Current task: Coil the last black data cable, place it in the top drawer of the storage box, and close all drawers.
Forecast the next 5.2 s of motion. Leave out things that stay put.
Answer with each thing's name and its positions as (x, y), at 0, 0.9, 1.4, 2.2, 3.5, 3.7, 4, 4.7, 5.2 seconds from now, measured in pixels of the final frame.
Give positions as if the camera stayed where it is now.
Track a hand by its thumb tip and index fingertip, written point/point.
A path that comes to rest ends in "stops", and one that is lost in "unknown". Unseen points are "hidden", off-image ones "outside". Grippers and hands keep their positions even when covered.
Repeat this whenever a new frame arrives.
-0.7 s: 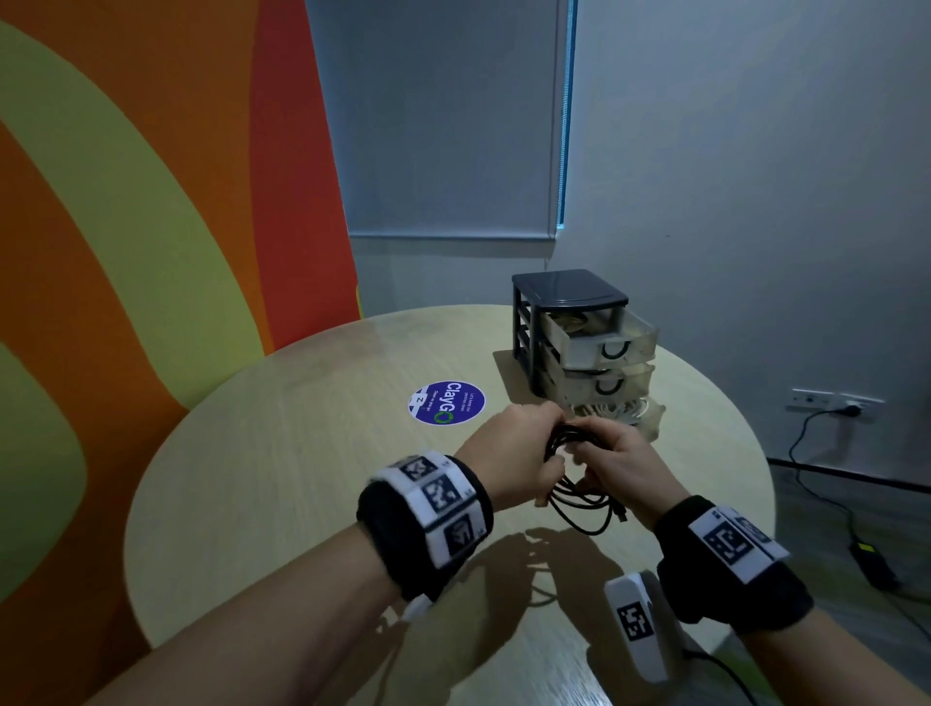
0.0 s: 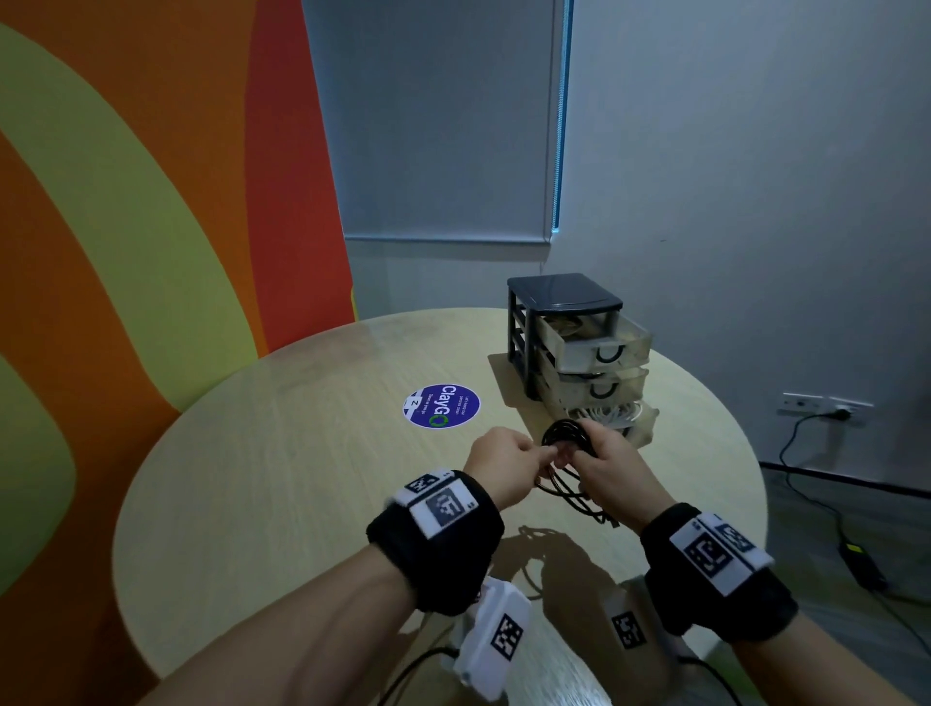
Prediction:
black data cable: (573, 463) (560, 455) (566, 465) (599, 445) (599, 319) (600, 326) stops
left hand: (559, 445)/(553, 471) (541, 449)/(535, 453) (535, 454)/(537, 462) (583, 398)/(578, 418) (579, 296)/(572, 294) (583, 305)/(573, 301) (584, 308)/(574, 301) (605, 334)/(577, 335) (602, 328)/(586, 335)
right hand: (568, 446)/(549, 445) (539, 507)/(552, 451) (558, 511)/(564, 476) (589, 397)/(576, 409) (604, 309)/(610, 312) (605, 312)/(607, 310) (617, 321)/(617, 315) (615, 320)/(621, 322) (631, 345)/(632, 323)

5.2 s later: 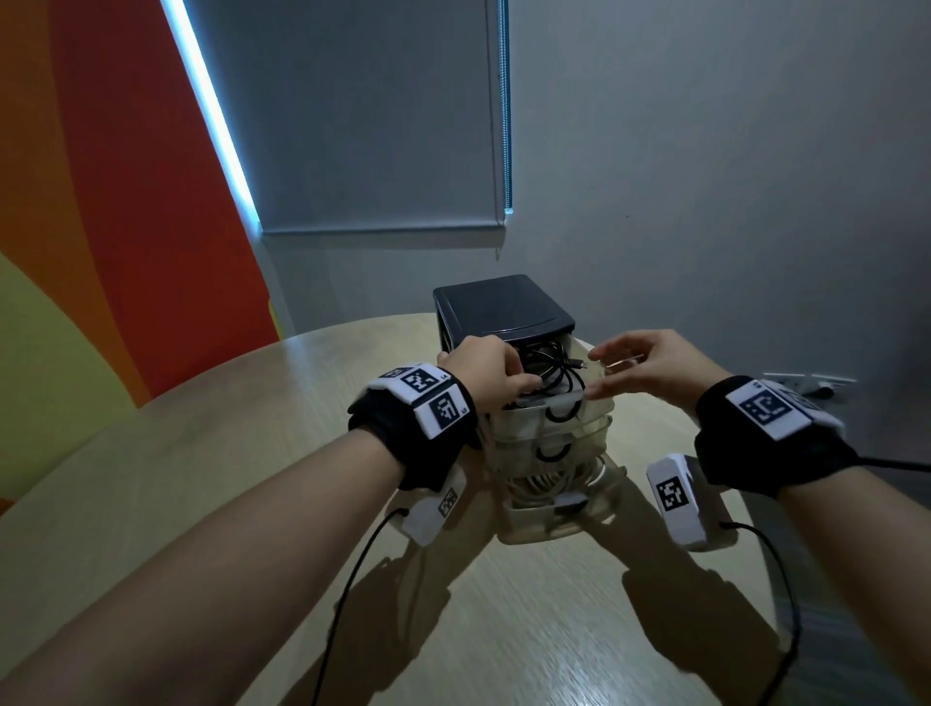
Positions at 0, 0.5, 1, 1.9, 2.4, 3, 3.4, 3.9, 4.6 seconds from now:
translucent plastic drawer: (550, 396) (550, 388) (529, 362) (514, 348) stops
translucent plastic drawer: (550, 445) (550, 445) (550, 445) (525, 405) (515, 379) stops
translucent drawer with white cables: (553, 496) (553, 496) (553, 496) (553, 496) (553, 496) (532, 451) (506, 426) (506, 421) (514, 424)
left hand: (544, 368)/(525, 375) (578, 413)/(570, 350) (522, 358)/(513, 329) (497, 345)/(488, 308) (500, 369)/(486, 309) (480, 339)/(484, 311) (474, 339)/(483, 315) (501, 392)/(478, 319) (509, 410)/(477, 328)
right hand: (583, 393)/(585, 358) (585, 400)/(584, 351) (551, 354)/(562, 309) (552, 428)/(580, 360) (538, 389)/(573, 397) (581, 483)/(594, 454) (539, 425)/(565, 388) (536, 405)/(536, 403) (523, 409)/(527, 387)

